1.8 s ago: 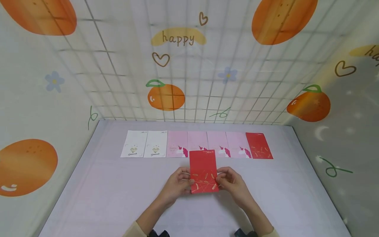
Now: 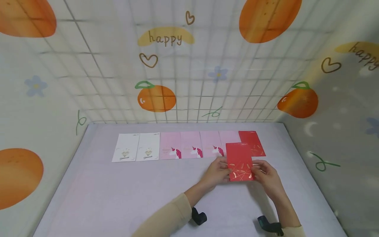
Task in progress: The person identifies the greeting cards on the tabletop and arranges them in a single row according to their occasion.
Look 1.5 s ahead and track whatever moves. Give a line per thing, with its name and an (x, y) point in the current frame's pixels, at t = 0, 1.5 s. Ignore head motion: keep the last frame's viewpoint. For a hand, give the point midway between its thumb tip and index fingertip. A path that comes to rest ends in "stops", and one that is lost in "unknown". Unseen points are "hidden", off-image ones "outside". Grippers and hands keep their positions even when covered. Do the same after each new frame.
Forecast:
red greeting card with gold pattern: (240, 162) (272, 141)
right hand: (250, 164) (283, 142)

